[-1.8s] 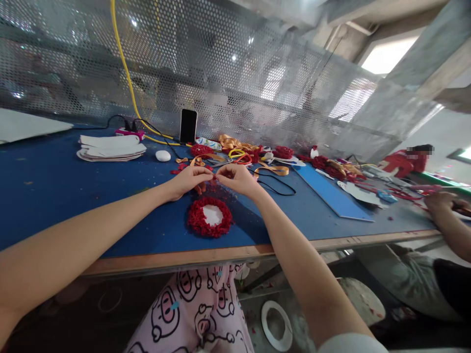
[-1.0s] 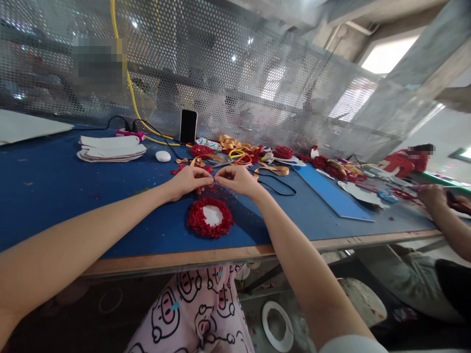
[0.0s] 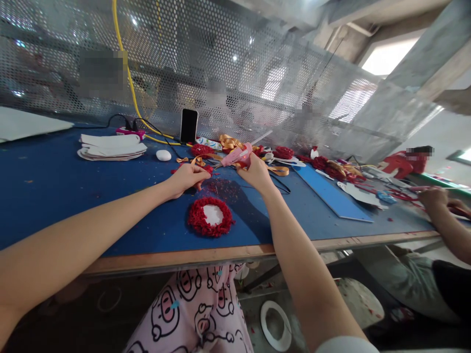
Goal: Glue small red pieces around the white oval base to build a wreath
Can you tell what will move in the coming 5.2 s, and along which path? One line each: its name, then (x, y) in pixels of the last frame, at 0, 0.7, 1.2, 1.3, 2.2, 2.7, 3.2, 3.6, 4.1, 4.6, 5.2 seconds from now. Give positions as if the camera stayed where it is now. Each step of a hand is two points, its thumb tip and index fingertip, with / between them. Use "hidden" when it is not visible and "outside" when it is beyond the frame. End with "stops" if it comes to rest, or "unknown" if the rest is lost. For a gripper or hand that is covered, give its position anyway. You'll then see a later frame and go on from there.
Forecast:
small red fabric piece: (209, 171) (209, 171) (209, 171) (209, 171) (209, 171) (209, 171) (209, 171) (211, 172) (216, 174) (217, 173) (223, 166)
left hand: (211, 177)/(207, 181) (212, 177)/(208, 181) (212, 178)/(210, 180) (212, 177)/(210, 180) (211, 177)/(210, 180) (211, 177)/(209, 180) (212, 177)/(210, 180) (214, 177)/(212, 179) (217, 175)/(214, 173) (217, 172)/(213, 174) (218, 190)/(215, 189)
right hand: (239, 168)/(242, 163) (238, 169)/(240, 165) (239, 169)/(240, 166) (239, 169)/(240, 165) (239, 169)/(240, 164) (239, 169)/(240, 163) (238, 169)/(240, 164) (237, 172)/(240, 168) (220, 170)/(219, 176) (215, 173)/(215, 174) (223, 163)/(223, 165)

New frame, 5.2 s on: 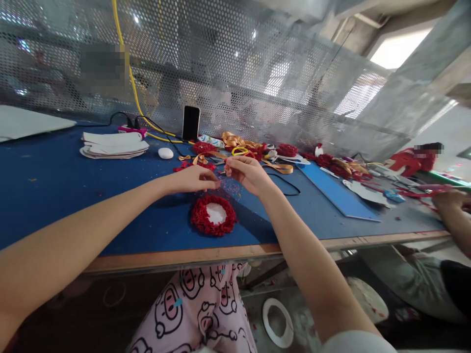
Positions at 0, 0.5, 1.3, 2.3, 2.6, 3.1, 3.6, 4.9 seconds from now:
small red fabric piece: (226, 164) (223, 186) (218, 195) (218, 194) hidden hidden hidden hidden
small red fabric piece: hidden hidden hidden hidden hidden hidden (199, 174) (218, 186)
left hand: (221, 189)/(218, 188) (213, 199)/(217, 197) (212, 197)/(218, 196) (212, 197)/(217, 196) (213, 197)/(215, 197) (205, 171)/(204, 174) (200, 175)/(196, 176) (218, 188)/(218, 186)
right hand: (227, 161)/(226, 163) (225, 187)/(224, 188) (226, 199)/(222, 199) (223, 194)/(221, 194) (235, 165)/(232, 169) (242, 161)/(238, 165) (241, 162)/(240, 163) (228, 173)/(231, 182)

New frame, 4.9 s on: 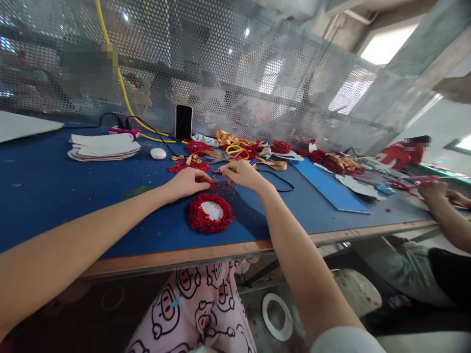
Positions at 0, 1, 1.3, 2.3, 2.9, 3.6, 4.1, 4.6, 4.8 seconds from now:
pink hot glue gun: (224, 170) (224, 170) (230, 169) (224, 166) (222, 167) (222, 166) (222, 165) (217, 165) (219, 162)
right hand: (222, 171)/(225, 180) (215, 185)/(218, 191) (230, 170)/(239, 172) (233, 176)/(234, 171) (232, 177)/(232, 170) (234, 175)/(233, 170) (234, 172)/(232, 165) (232, 164)/(220, 155) (234, 162)/(224, 152)

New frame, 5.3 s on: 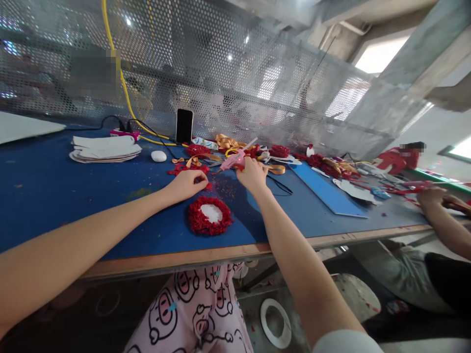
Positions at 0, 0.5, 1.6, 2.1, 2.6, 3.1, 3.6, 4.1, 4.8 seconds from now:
pink hot glue gun: (233, 161) (232, 171) (229, 172) (229, 172) (229, 172) (229, 172) (229, 172) hidden hidden
small red fabric piece: (208, 185) (215, 179) (212, 175) (213, 173) (212, 172) (213, 174) (213, 175) (212, 178) (211, 182)
left hand: (208, 183)/(206, 186) (212, 177)/(211, 178) (210, 174)/(208, 175) (213, 179)/(212, 177) (216, 177)/(211, 174) (215, 177)/(211, 174) (214, 180)/(212, 177) (212, 183)/(211, 181) (211, 186)/(210, 186)
right hand: (239, 169)/(242, 162) (234, 174)/(238, 174) (214, 177)/(214, 175) (216, 173)/(216, 173) (215, 175)/(216, 174) (215, 176)/(216, 176) (215, 178)/(216, 179) (213, 181)/(214, 181) (212, 184)/(213, 182)

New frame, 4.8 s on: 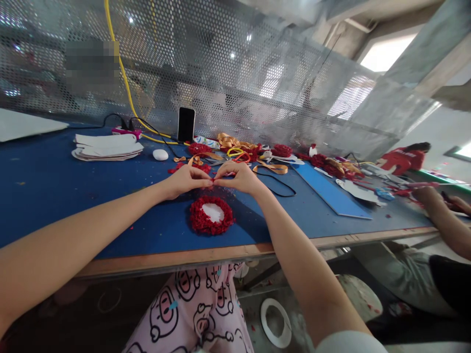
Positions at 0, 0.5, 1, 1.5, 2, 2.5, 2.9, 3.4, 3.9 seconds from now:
small red fabric piece: (213, 181) (212, 182) (211, 178) (210, 175) (211, 176) (212, 175) (207, 169) (209, 172) (212, 175)
left hand: (214, 185)/(212, 185) (214, 187)/(213, 187) (211, 181)/(210, 186) (212, 177)/(212, 180) (212, 180)/(213, 180) (214, 177)/(212, 181) (206, 170)/(205, 176) (213, 179)/(210, 177) (217, 179)/(213, 180)
right hand: (214, 183)/(215, 182) (214, 186)/(213, 183) (213, 182)/(211, 181) (216, 176)/(215, 178) (216, 175)/(214, 177) (216, 176)/(214, 176) (217, 172)/(217, 173) (218, 172)/(217, 172) (215, 176)/(213, 175)

